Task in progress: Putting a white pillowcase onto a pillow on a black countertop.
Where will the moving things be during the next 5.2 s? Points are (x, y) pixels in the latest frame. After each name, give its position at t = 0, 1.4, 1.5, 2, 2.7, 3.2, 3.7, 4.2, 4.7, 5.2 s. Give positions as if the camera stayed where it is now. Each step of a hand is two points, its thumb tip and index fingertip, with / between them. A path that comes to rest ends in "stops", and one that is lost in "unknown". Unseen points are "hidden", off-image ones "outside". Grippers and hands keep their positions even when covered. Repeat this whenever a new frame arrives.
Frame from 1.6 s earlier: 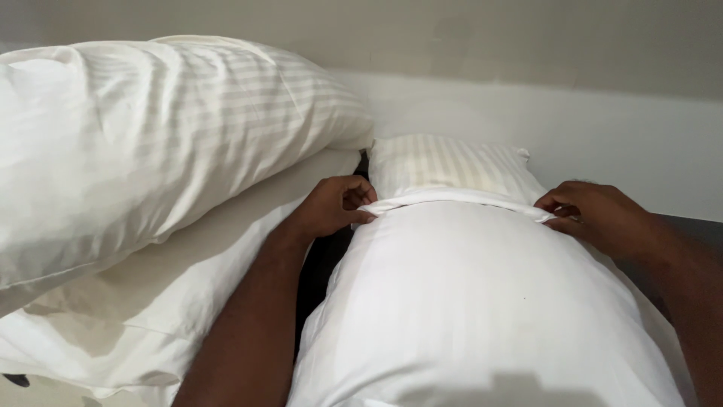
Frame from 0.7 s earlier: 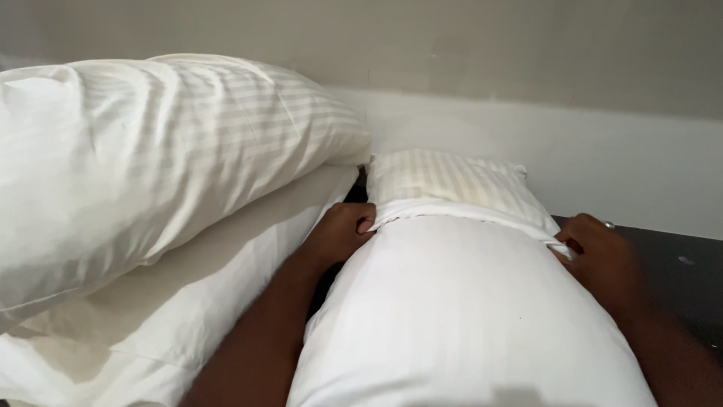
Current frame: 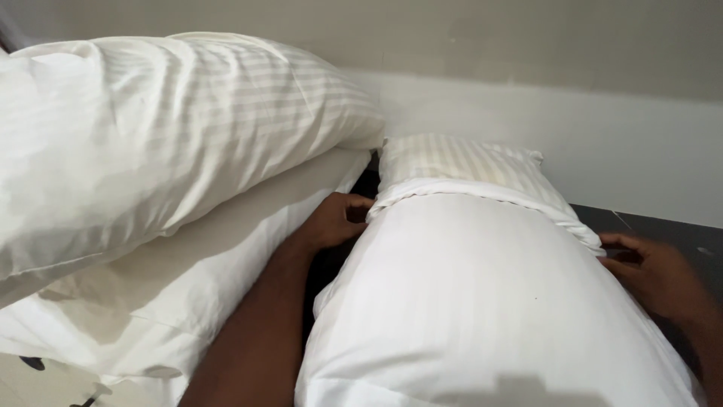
white pillowcase: (483, 298) (475, 297) (475, 296) (475, 296) (475, 294) (470, 299) (469, 299) (464, 303) stops
left hand: (372, 230)/(379, 207) (375, 226)/(380, 192) (377, 227)/(380, 195) (383, 229)/(375, 219) (378, 190)/(386, 195) (414, 181)/(411, 186) (454, 200)/(443, 193) (439, 210)/(443, 189) (414, 211)/(396, 196) (383, 222)/(393, 204)
right hand: (600, 259)/(598, 244) (591, 269)/(592, 244) (591, 271)/(591, 247) (577, 260)/(569, 240) (595, 241)/(578, 223) (565, 212)/(553, 216) (493, 203)/(493, 198) (496, 216)/(502, 196) (527, 231)/(526, 215) (547, 247)/(549, 232)

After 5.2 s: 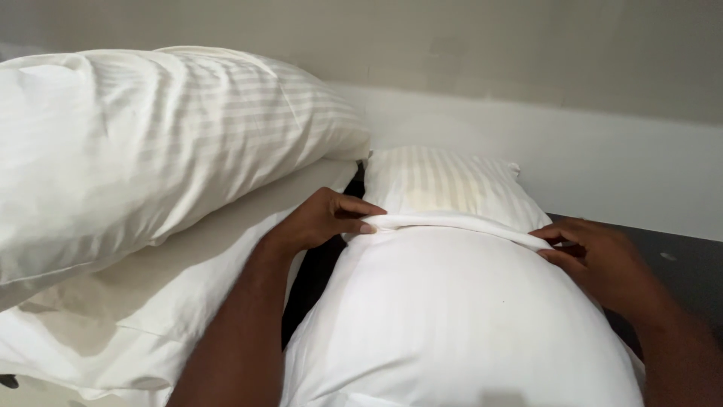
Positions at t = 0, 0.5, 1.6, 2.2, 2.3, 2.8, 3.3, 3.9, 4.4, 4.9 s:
striped pillow with yellowish stain: (450, 184) (450, 184) (450, 184) (450, 184) (450, 184) (450, 184) (450, 184) (460, 161) (461, 107) (441, 118)
white pillowcase: (459, 314) (459, 311) (467, 311) (467, 310) (467, 311) (466, 309) (464, 306) (461, 294) (451, 265) (447, 267)
left hand: (373, 232)/(383, 215) (379, 241)/(375, 217) (356, 245)/(368, 224) (361, 247)/(362, 231) (365, 247)/(362, 232) (365, 234)/(349, 235) (361, 201)/(355, 222) (382, 192)/(369, 163) (386, 159)/(375, 133) (397, 165)/(387, 164)
right hand: (534, 256)/(535, 241) (540, 258)/(545, 242) (577, 271)/(577, 257) (574, 272)/(574, 259) (573, 268)/(575, 256) (577, 264)/(596, 258) (588, 232)/(574, 245) (623, 193)/(622, 181) (554, 188)/(566, 161) (516, 185)/(516, 177)

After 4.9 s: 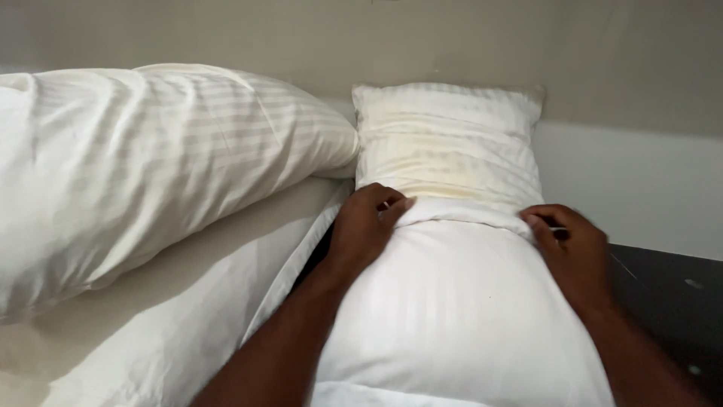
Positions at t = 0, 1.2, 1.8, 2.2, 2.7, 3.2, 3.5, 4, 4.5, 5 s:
white pillowcase: (461, 308) (465, 326) (467, 324) stops
left hand: (407, 201)/(397, 199) (438, 243)/(441, 227) (385, 250)/(395, 221) (389, 247)/(392, 222) (386, 245)/(387, 227) (367, 242)/(370, 225) (350, 256)/(367, 227) (356, 259)/(362, 235) (367, 257)/(349, 248) (361, 259)/(347, 247)
right hand: (532, 221)/(531, 212) (489, 251)/(503, 236) (525, 263)/(528, 251) (523, 262)/(530, 245) (528, 262)/(535, 246) (556, 261)/(554, 250) (560, 263)/(555, 248) (558, 268)/(558, 254) (556, 270)/(561, 253) (556, 277)/(570, 268)

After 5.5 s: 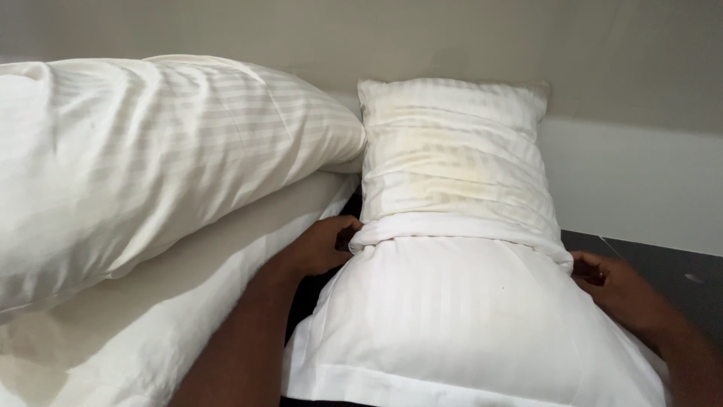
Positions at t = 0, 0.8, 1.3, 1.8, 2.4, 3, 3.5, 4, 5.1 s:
striped pillow with yellowish stain: (456, 161) (456, 161) (459, 155) (455, 154) (446, 176) stops
white pillowcase: (465, 313) (464, 311) (468, 306) (457, 305) (453, 312) (450, 316) (449, 317) (443, 324) (448, 334)
left hand: (362, 258)/(366, 235) (362, 250)/(363, 241) (370, 240)/(360, 229) (358, 238)/(348, 228) (352, 237)/(355, 210) (413, 229)/(398, 220) (424, 249)/(420, 222) (431, 245)/(422, 226) (421, 263)/(392, 244)
right hand: (564, 276)/(561, 265) (563, 274)/(557, 254) (566, 260)/(576, 249) (555, 257)/(565, 243) (549, 258)/(545, 227) (502, 232)/(496, 232) (481, 242)/(470, 226) (459, 243)/(455, 227) (480, 271)/(480, 244)

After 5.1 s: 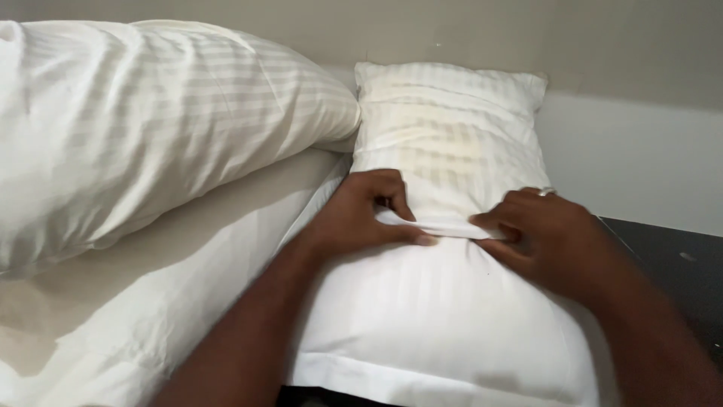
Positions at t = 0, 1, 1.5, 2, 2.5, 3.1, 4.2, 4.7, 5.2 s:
white pillowcase: (450, 310) (453, 306) (453, 309) (456, 301) (454, 301) (461, 297) (465, 304) (464, 310) (458, 320)
left hand: (422, 238)/(393, 219) (372, 236)/(371, 211) (365, 236)/(349, 220) (334, 239)/(345, 218) (336, 241)/(347, 216) (357, 234)/(347, 219) (401, 239)/(397, 205) (421, 247)/(432, 212) (429, 262)/(437, 231)
right hand: (483, 247)/(483, 220) (518, 248)/(526, 225) (519, 256)/(531, 236) (563, 252)/(557, 244) (556, 260)/(552, 257) (565, 247)/(569, 232) (550, 259)/(541, 233) (504, 241)/(505, 233) (494, 266)/(503, 239)

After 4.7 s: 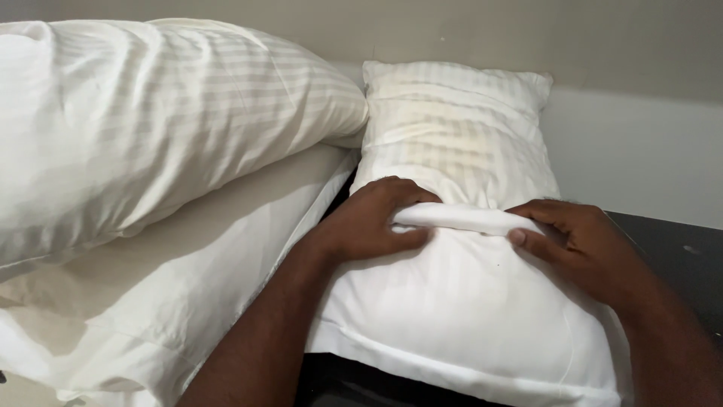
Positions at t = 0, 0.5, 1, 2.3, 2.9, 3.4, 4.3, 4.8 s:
striped pillow with yellowish stain: (456, 148) (456, 148) (456, 148) (456, 148) (456, 151) (483, 111) (451, 107) (451, 107)
white pillowcase: (468, 302) (461, 311) (455, 310) (460, 307) (461, 309) (465, 295) (449, 247) (450, 250)
left hand: (424, 240)/(436, 205) (432, 255)/(440, 224) (416, 248)/(415, 224) (380, 214)/(374, 215) (391, 200)/(359, 162) (396, 184)/(373, 104) (394, 160)/(390, 161) (435, 188)/(427, 181)
right hand: (507, 234)/(509, 226) (497, 259)/(506, 232) (501, 257)/(508, 232) (550, 220)/(544, 226) (563, 206)/(581, 186) (573, 165)/(607, 119) (524, 175)/(522, 174) (471, 197)/(468, 185)

